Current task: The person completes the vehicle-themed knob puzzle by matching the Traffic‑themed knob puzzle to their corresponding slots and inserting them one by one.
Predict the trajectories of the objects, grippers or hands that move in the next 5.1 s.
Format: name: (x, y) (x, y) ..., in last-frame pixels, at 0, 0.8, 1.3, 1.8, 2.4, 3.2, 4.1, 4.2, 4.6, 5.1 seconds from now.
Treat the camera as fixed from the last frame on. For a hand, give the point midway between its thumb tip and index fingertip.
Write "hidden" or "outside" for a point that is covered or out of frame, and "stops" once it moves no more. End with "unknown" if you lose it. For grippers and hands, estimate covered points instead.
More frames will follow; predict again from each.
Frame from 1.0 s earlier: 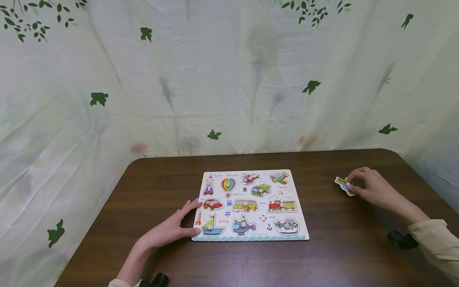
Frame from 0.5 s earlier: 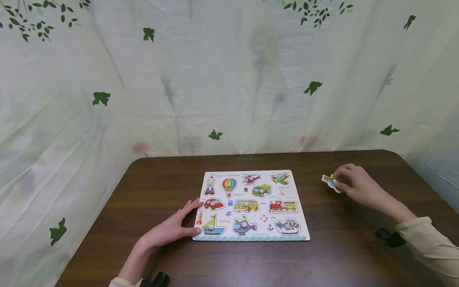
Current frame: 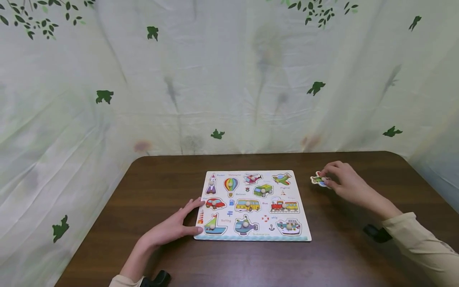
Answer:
green airplane puzzle piece: (321, 181) (303, 179) (292, 179) (283, 180) (282, 179) (282, 179) (283, 178) (283, 177) (284, 176) hidden
right hand: (316, 180) (299, 178) (287, 179) (280, 180) stops

